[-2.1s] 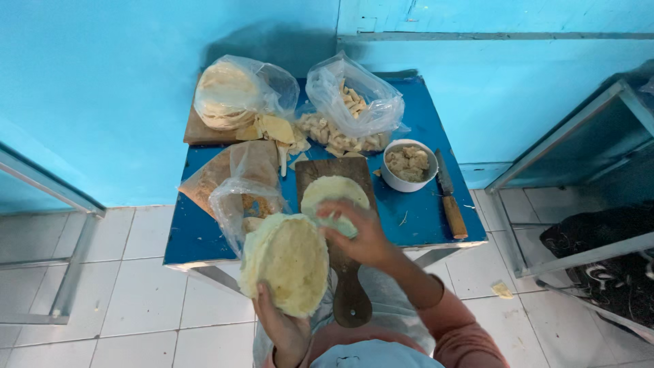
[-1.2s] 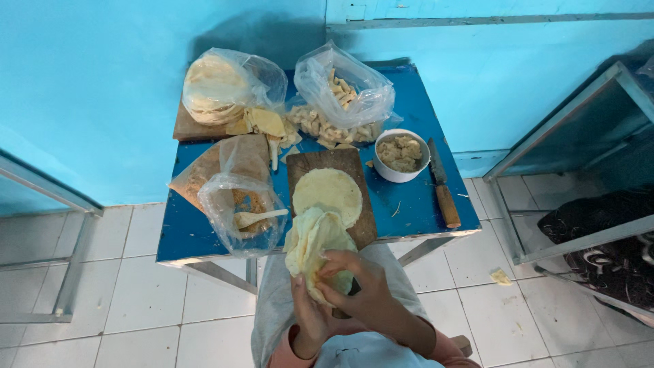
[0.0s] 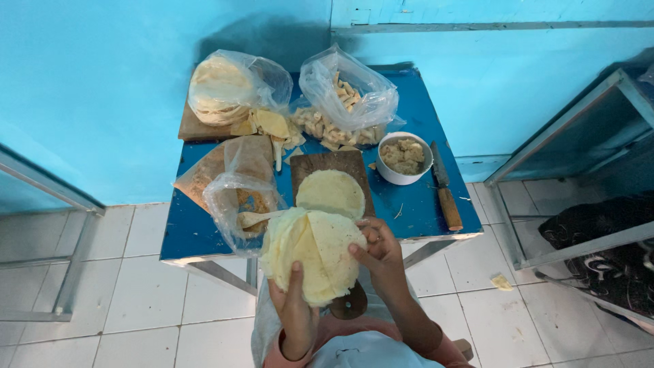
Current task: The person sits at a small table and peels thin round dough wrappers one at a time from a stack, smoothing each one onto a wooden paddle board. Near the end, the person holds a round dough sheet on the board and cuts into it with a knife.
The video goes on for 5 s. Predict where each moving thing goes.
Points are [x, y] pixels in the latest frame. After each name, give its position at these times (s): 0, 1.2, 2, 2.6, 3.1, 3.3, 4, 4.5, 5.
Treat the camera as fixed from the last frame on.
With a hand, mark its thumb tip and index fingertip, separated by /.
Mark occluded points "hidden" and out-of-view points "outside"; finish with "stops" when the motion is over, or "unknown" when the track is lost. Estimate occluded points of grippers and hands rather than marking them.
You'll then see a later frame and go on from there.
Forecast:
stack of thin dough wrappers: [298, 254] [249, 267] [306, 262] stops
thin round dough wrapper: [335, 248] [330, 196] stops
left hand: [297, 264]/[285, 243] [240, 284]/[218, 268] [277, 273]/[286, 250] [279, 269]/[290, 247] [290, 268]/[295, 246] [320, 278]/[302, 246] [310, 277]/[295, 244] [303, 269]/[293, 244] [306, 273]/[291, 247]
right hand: [351, 247]/[357, 224] [342, 217]/[329, 198] [317, 288]/[314, 257] [320, 302]/[313, 285] [326, 278]/[325, 250] [325, 267]/[325, 235] [331, 265]/[332, 229] [327, 268]/[331, 231] [328, 265]/[335, 224]

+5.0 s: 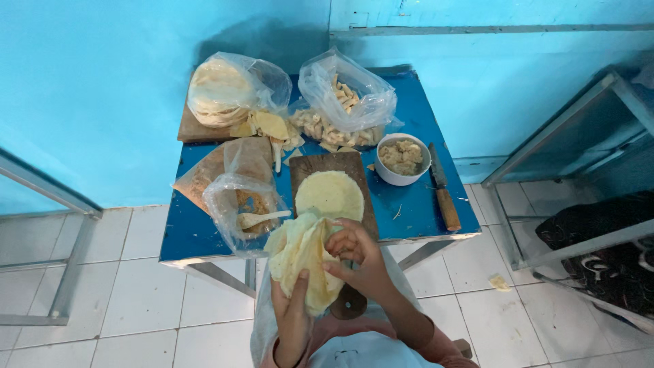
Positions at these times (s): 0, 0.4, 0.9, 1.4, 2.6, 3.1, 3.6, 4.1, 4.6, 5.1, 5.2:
stack of thin dough wrappers: [304, 260] [303, 261] [297, 254] [298, 255] [312, 262] [318, 265] stops
ragged thin dough wrapper: [325, 260] [330, 256] [331, 252] [328, 252] [335, 226] [326, 220] [328, 236] [341, 236] [335, 245] [356, 253] [360, 250]
left hand: [305, 274]/[290, 248] [293, 269]/[282, 246] [319, 276]/[284, 242] [311, 278]/[278, 245] [310, 278]/[290, 237] [315, 283]/[296, 239] [308, 260]/[299, 237] [307, 263]/[298, 241] [302, 257]/[298, 239] stops
right hand: [328, 266]/[334, 225] [337, 254]/[342, 221] [334, 271]/[334, 226] [328, 286]/[336, 227] [345, 224]/[338, 195] [336, 210]/[324, 191] [342, 238]/[332, 227] [344, 245]/[352, 216] [338, 254]/[334, 233] [364, 253]/[361, 235] [368, 248]/[367, 230]

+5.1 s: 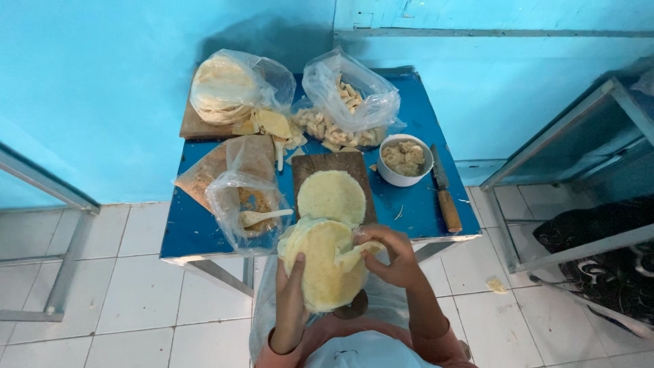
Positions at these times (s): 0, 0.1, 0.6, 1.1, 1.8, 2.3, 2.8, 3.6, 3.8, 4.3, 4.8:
ragged thin dough wrapper: [356, 254] [361, 250] [389, 236] [399, 215] [289, 135] stops
left hand: [300, 256]/[298, 238] [299, 256]/[298, 238] [294, 254]/[294, 236] [294, 252]/[293, 235] [298, 257]/[298, 238] [276, 267]/[302, 244] [278, 268]/[302, 245] [320, 283]/[304, 245] [318, 287]/[304, 246] [325, 290]/[308, 248] [312, 263]/[305, 242]
right hand: [364, 253]/[362, 235] [368, 248]/[367, 231] [399, 215]/[398, 195] [404, 195]/[404, 173] [295, 122]/[281, 96] [320, 302]/[311, 272] [326, 292]/[319, 270] [327, 279]/[329, 250] [331, 277]/[333, 250] [332, 265]/[342, 235] [320, 262]/[331, 237]

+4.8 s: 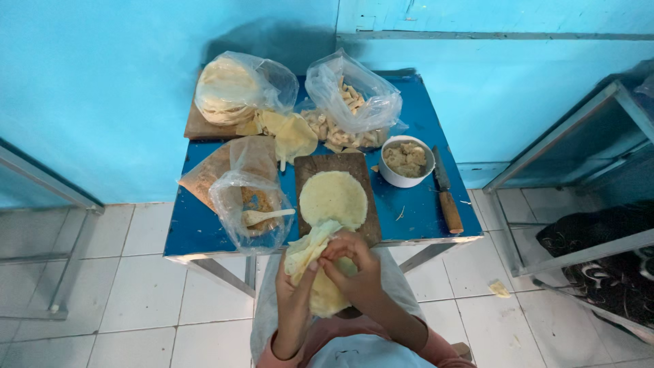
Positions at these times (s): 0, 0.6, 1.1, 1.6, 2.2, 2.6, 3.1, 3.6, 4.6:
stack of thin dough wrappers: [319, 266] [333, 259] [330, 256] [331, 259] [332, 261] [331, 261] [328, 262] [323, 267] [256, 275]
thin round dough wrapper: hidden hidden hidden hidden hidden hidden hidden [340, 247] [335, 196]
left hand: [313, 263]/[306, 243] [307, 265]/[309, 246] [305, 260]/[313, 251] [319, 271]/[322, 263] [321, 276]/[324, 284] [322, 275]/[325, 282] [326, 275]/[319, 267] [326, 274]/[317, 263] [233, 279]/[229, 264]
right hand: [322, 262]/[333, 238] [350, 253]/[357, 194] [325, 238]/[325, 179] [330, 276]/[338, 248] [336, 269]/[352, 231] [335, 272]/[352, 234] [340, 268]/[353, 235] [338, 263]/[353, 224] [340, 220]/[324, 196]

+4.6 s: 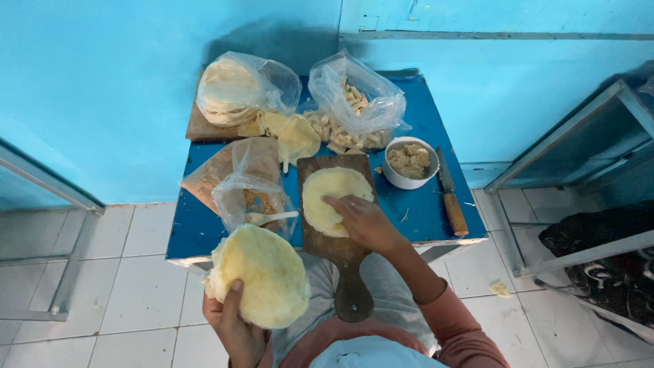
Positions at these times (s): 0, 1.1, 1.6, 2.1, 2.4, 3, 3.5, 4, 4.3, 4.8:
stack of thin dough wrappers: [259, 277] [328, 267] [326, 268] [322, 268] [317, 270] [317, 271] [319, 281] [295, 270] [285, 274] [248, 280]
thin round dough wrapper: hidden hidden hidden hidden [338, 259] [339, 260] [333, 259] [354, 260] [359, 256] [399, 225]
left hand: [236, 281]/[231, 267] [317, 281]/[318, 266] [331, 287]/[322, 265] [331, 285]/[317, 264] [319, 281]/[306, 259] [315, 274]/[305, 259] [308, 276]/[300, 259] [262, 274]/[270, 255] [287, 290]/[249, 266] [218, 286]/[221, 269]
right hand: [342, 221]/[326, 197] [332, 296]/[341, 264] [341, 282]/[344, 258] [341, 277]/[349, 250] [357, 256]/[358, 231] [351, 259]/[360, 230] [344, 261]/[350, 228] [363, 246]/[366, 222] [373, 244]/[374, 221] [395, 214]/[407, 189]

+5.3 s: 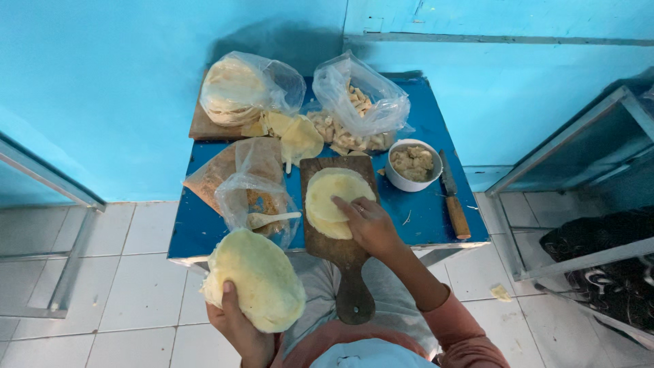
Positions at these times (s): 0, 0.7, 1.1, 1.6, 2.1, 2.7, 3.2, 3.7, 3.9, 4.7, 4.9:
stack of thin dough wrappers: [254, 280] [305, 278] [318, 270] [323, 270] [313, 275] [301, 280] [244, 284] [250, 283] [253, 282] [310, 270] [313, 268]
thin round dough wrapper: hidden hidden hidden hidden [338, 277] [339, 258] [401, 224] [341, 193] [340, 199] [340, 204] [340, 204]
left hand: [227, 283]/[227, 268] [289, 274]/[286, 261] [311, 283]/[310, 267] [327, 292]/[322, 272] [318, 283]/[309, 267] [298, 280]/[285, 262] [228, 294]/[219, 275] [238, 289]/[225, 271] [242, 288]/[228, 271] [302, 281]/[298, 265] [309, 282]/[309, 269]
right hand: [350, 221]/[334, 196] [334, 274]/[340, 240] [333, 303]/[341, 270] [339, 292]/[346, 265] [353, 268]/[359, 247] [348, 253]/[359, 221] [400, 213]/[416, 192] [344, 216]/[328, 195] [343, 219]/[332, 203] [322, 307]/[332, 269] [329, 284]/[337, 261]

